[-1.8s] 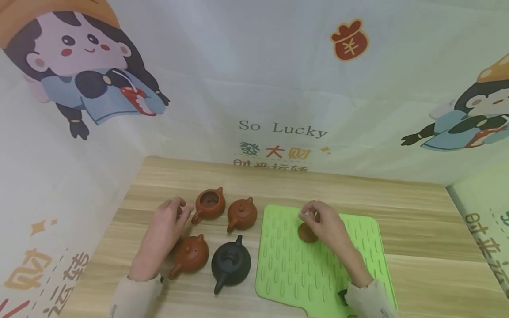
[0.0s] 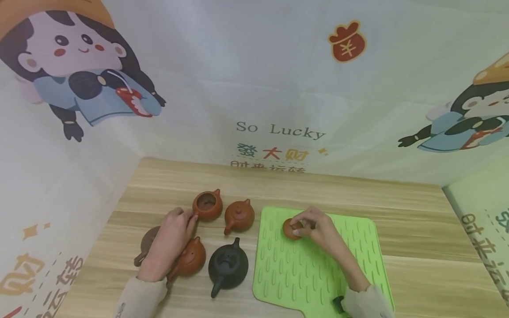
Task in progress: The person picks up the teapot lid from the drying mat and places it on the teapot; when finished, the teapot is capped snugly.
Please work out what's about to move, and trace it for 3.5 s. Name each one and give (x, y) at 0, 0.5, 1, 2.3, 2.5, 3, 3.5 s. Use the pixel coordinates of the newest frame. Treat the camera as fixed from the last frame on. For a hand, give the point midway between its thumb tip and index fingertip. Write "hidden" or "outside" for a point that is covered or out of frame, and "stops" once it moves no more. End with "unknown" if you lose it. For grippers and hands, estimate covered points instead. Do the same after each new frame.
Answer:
reddish-brown clay teapot lid: (293, 229) (270, 224) (254, 221) (222, 208) (215, 205) (206, 201) (205, 203)
right hand: (283, 223) (262, 218) (247, 216) (213, 204) (209, 201) (201, 196) (199, 198)

